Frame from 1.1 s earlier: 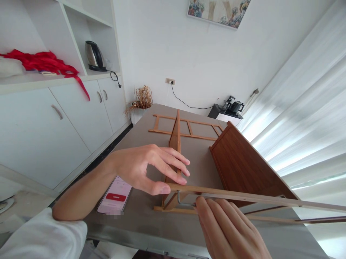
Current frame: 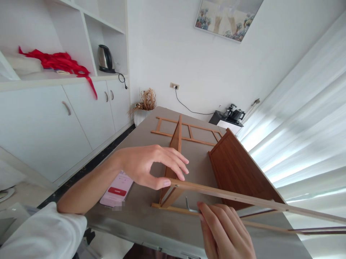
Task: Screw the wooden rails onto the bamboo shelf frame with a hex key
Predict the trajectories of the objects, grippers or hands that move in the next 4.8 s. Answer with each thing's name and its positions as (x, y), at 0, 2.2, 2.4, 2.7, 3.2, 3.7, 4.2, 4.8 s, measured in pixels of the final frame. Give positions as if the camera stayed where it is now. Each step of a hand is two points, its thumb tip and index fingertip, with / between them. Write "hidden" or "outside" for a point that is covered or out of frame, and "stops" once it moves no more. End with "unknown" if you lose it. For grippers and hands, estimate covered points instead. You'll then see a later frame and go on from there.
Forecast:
small L-shaped metal hex key: (192, 211) hidden hidden hidden (181, 208) (191, 207) (183, 209) (177, 204)
left hand: (168, 184)/(187, 182) (141, 145)/(144, 142) (138, 146)/(140, 143) (143, 147)/(142, 146) (144, 195)/(142, 198) (158, 188)/(157, 187) (160, 188)/(163, 190) (161, 189)/(163, 191)

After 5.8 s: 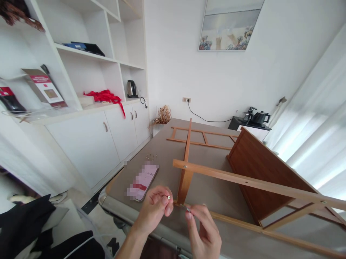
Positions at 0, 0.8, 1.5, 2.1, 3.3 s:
small L-shaped metal hex key: (187, 206) (178, 220) (185, 223) (180, 225) (180, 219)
small metal screw: (169, 198) (172, 209) (179, 218) (177, 211) (176, 207)
left hand: (167, 197)/(168, 197) (169, 214)/(169, 212) (177, 219)/(179, 218) (174, 219)/(183, 216) (177, 221)/(180, 213)
right hand: (188, 213)/(185, 210) (181, 227)/(177, 224) (188, 233)/(183, 226) (186, 227)/(182, 228) (185, 220)/(183, 223)

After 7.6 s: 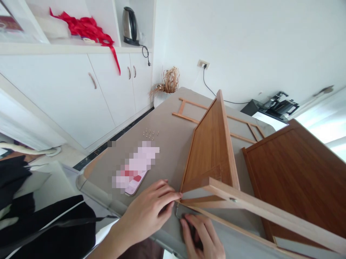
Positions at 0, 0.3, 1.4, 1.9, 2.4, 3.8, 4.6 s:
small L-shaped metal hex key: (179, 217) (180, 218) (180, 222) (182, 224) (181, 222) stops
left hand: (173, 202)/(184, 199) (173, 204)/(182, 200) (175, 209)/(183, 202) stops
right hand: (186, 223)/(184, 219) (186, 225)/(185, 222) (188, 226)/(184, 224) (191, 230)/(185, 226) (190, 228)/(185, 225) stops

